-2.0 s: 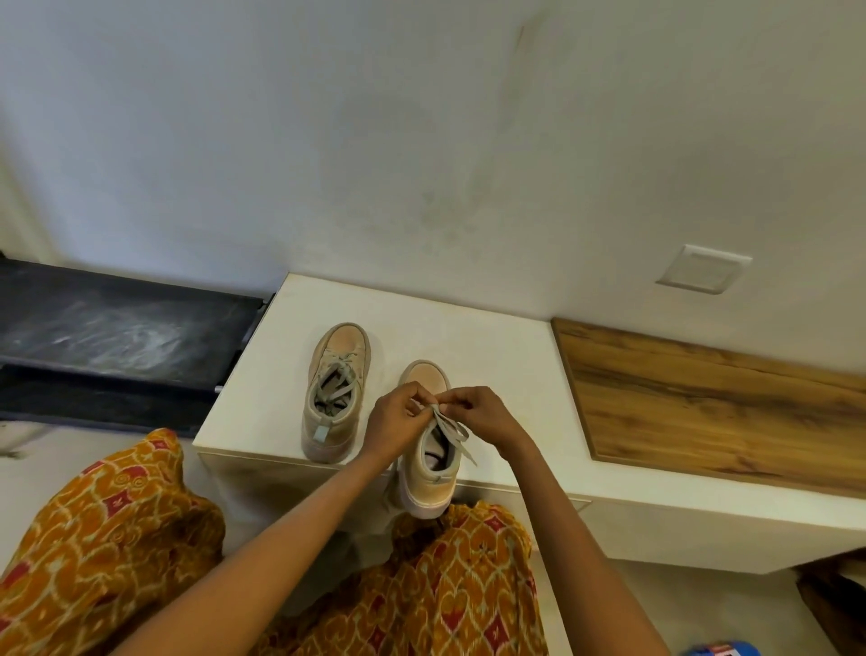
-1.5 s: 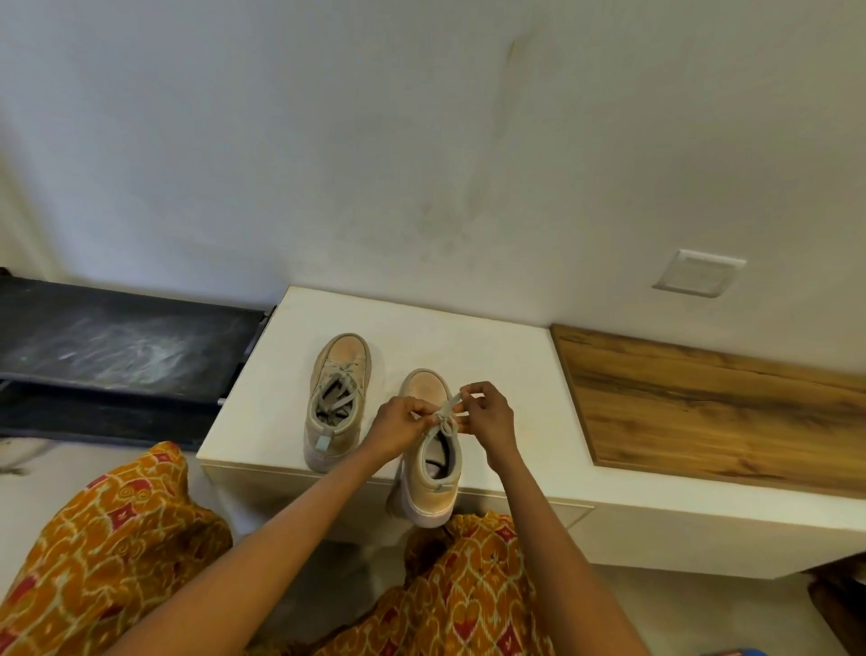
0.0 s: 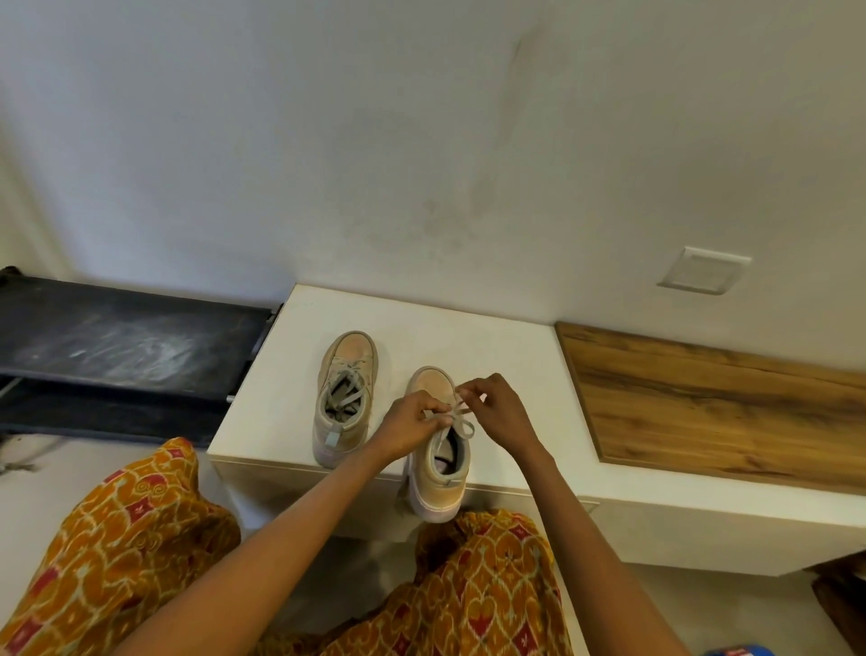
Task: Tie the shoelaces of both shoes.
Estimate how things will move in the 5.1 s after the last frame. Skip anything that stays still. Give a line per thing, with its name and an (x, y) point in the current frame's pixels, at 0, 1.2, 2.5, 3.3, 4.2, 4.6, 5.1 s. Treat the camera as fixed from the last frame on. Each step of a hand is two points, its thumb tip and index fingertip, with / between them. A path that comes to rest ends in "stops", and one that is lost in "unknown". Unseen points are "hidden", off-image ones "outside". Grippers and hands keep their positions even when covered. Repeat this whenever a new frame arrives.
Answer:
left hand: (450, 414)/(451, 409) (456, 410)/(457, 414) (448, 415)/(445, 396) (449, 415)/(448, 406) (438, 411)/(445, 408) (442, 408)/(436, 414) (435, 398)/(432, 408)
right hand: (461, 390)/(455, 389) (474, 412)/(479, 410) (455, 410)/(452, 415) (455, 412)/(452, 418) (447, 412)/(453, 410) stops

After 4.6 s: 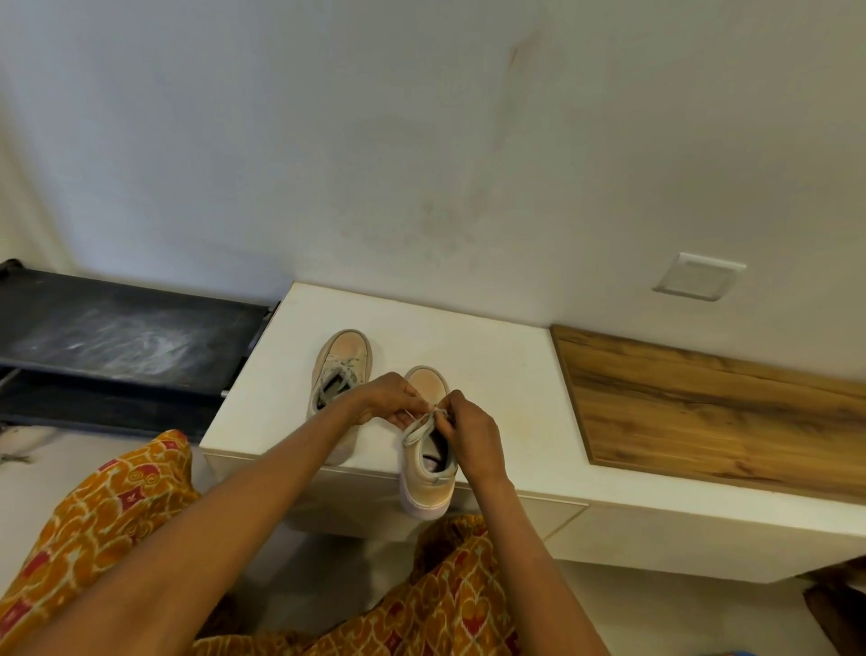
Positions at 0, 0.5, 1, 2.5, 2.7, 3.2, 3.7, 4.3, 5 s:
left hand: (433, 407)/(427, 413) (427, 397)/(423, 407) (407, 425)/(420, 401) (429, 406)/(432, 397) (422, 405)/(412, 395) (434, 406)/(434, 410) (440, 409)/(433, 410) (427, 410)/(425, 418) (433, 404)/(437, 413)
right hand: (437, 411)/(444, 413) (436, 410)/(443, 412) (438, 411)/(445, 411) (441, 417)/(438, 411) (441, 415)/(441, 411) (463, 409)/(463, 409) (451, 413)/(459, 431) (458, 415)/(470, 434) (433, 400)/(434, 421)

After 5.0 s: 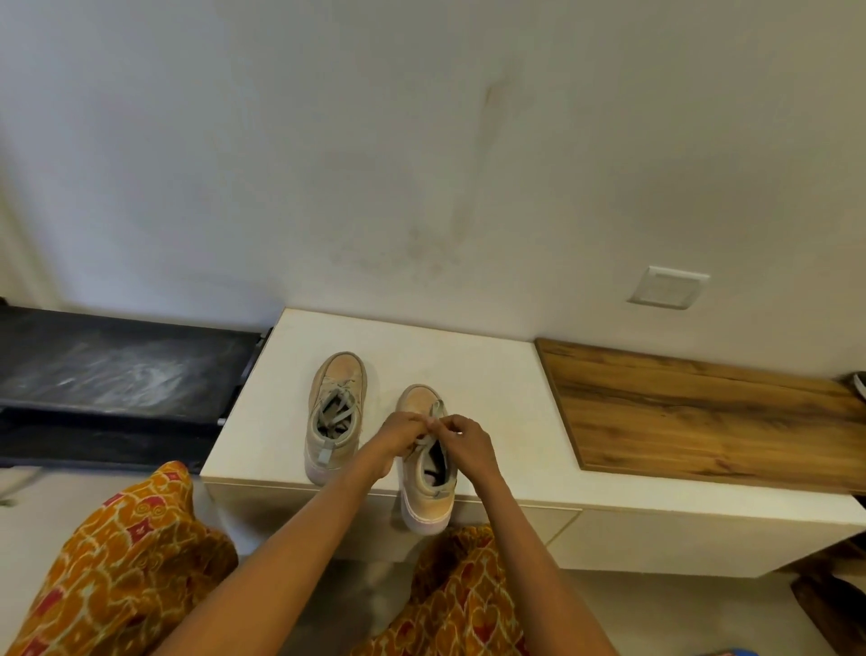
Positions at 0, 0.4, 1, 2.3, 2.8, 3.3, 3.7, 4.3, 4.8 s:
beige sneaker with grey laces: (426, 461) (426, 460) (426, 461) (424, 379) stops
beige sneaker with grey laces: (334, 417) (334, 417) (334, 417) (334, 417) (322, 449) (318, 454) (318, 455) (322, 453) (329, 447)
left hand: (429, 420)/(434, 427) (425, 426)/(428, 425) (421, 426)/(421, 438) (375, 369)/(387, 357) (327, 430)/(329, 418) (331, 426)/(335, 407) (343, 424)/(344, 414) (336, 386)/(340, 421) (320, 388)/(316, 393)
right hand: (429, 415)/(431, 436) (450, 423)/(453, 443) (446, 429)/(454, 443) (382, 391)/(378, 381) (339, 433)/(343, 418) (384, 360)/(369, 371) (396, 330)/(373, 347) (333, 429)/(339, 428) (389, 391)/(382, 405)

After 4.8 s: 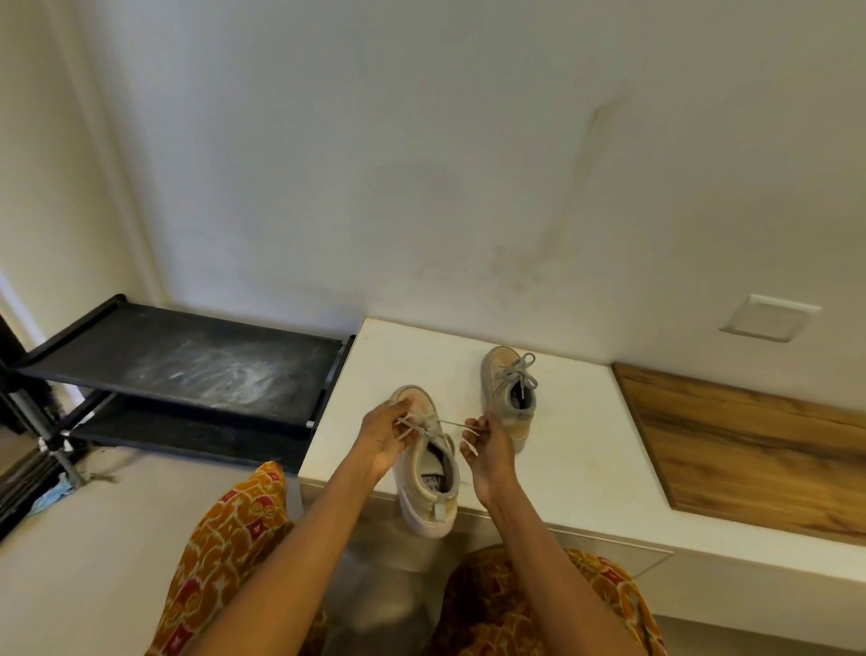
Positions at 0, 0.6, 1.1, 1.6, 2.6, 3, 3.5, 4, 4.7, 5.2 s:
left hand: (416, 402)/(413, 407) (391, 399)/(392, 402) (408, 432)/(406, 446) (394, 445)/(388, 453) (407, 391)/(398, 404) (397, 421)/(403, 396) (428, 439)/(429, 443) (427, 410)/(429, 422) (353, 388)/(369, 381) (394, 422)/(366, 445)
right hand: (483, 410)/(478, 424) (414, 430)/(425, 438) (442, 420)/(434, 436) (459, 431)/(440, 437) (427, 417)/(425, 436) (426, 418)/(418, 440) (426, 435)/(424, 434) (431, 428)/(429, 428) (472, 423)/(462, 414) (514, 435)/(507, 417)

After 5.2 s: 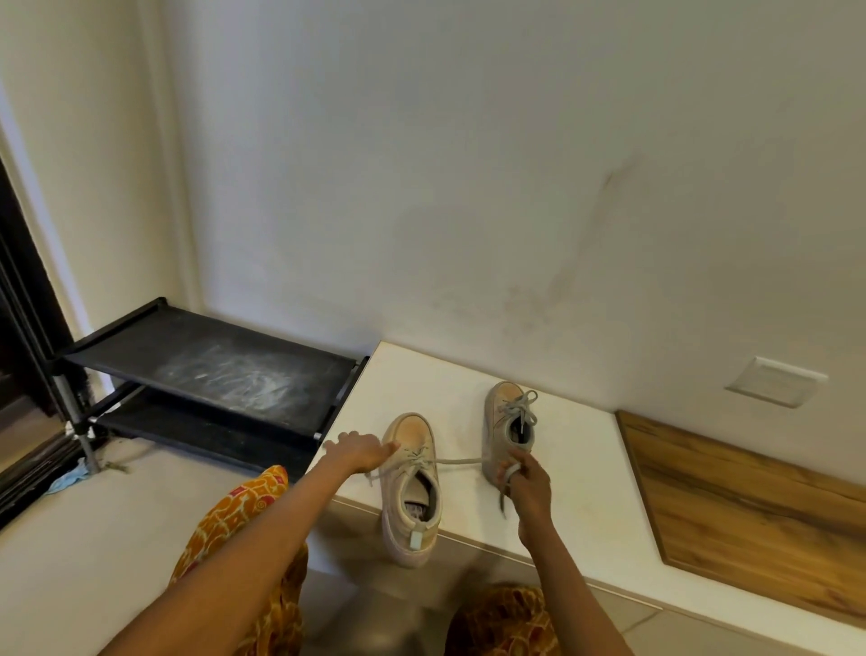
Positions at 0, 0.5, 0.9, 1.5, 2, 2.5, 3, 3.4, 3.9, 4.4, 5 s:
left hand: (397, 442)/(368, 461) (424, 459)/(421, 457) (420, 455)/(417, 459) (423, 460)/(416, 463) (422, 461)/(423, 460) (428, 460)/(421, 456) (427, 468)/(421, 460) (429, 457)/(415, 469) (413, 469)/(424, 472) (429, 458)/(423, 465) (422, 459)/(422, 469)
right hand: (509, 467)/(504, 449) (434, 459)/(432, 453) (429, 453)/(428, 448) (427, 457)/(426, 453) (432, 458)/(433, 461) (426, 458)/(430, 455) (429, 460)/(434, 461) (434, 462)/(435, 459) (455, 463)/(455, 478) (483, 435)/(476, 450) (434, 463)/(432, 464)

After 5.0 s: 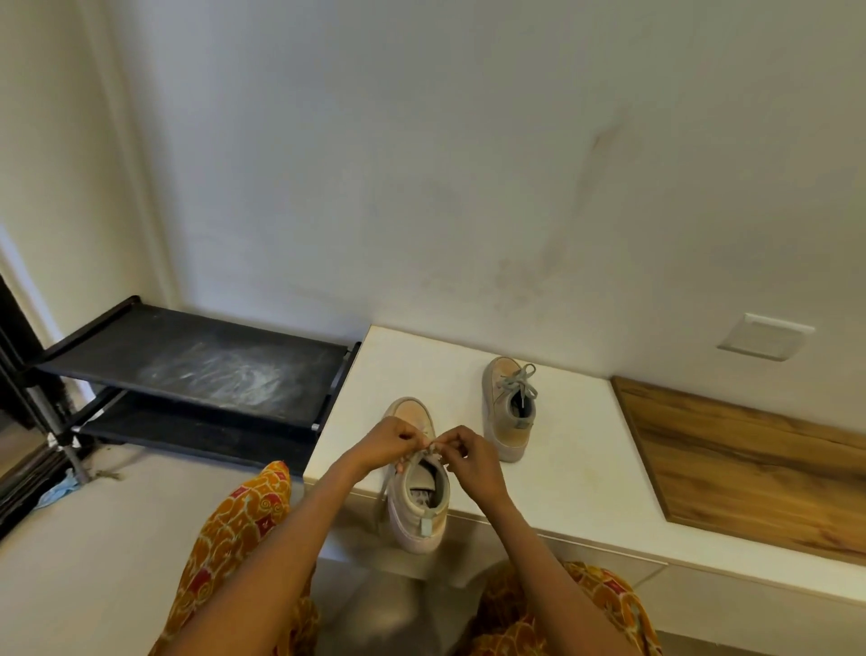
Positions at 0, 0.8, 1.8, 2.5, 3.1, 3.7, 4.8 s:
left hand: (426, 441)/(427, 452) (423, 438)/(424, 450) (429, 441)/(431, 439) (424, 442)/(423, 437) (427, 443)/(429, 436) (430, 442)/(423, 435) (383, 375)/(397, 400)
right hand: (438, 445)/(437, 446) (434, 447)/(433, 447) (462, 414)/(451, 410) (431, 440)/(426, 445) (455, 411)/(447, 421) (445, 455)/(435, 465) (429, 453)/(427, 456)

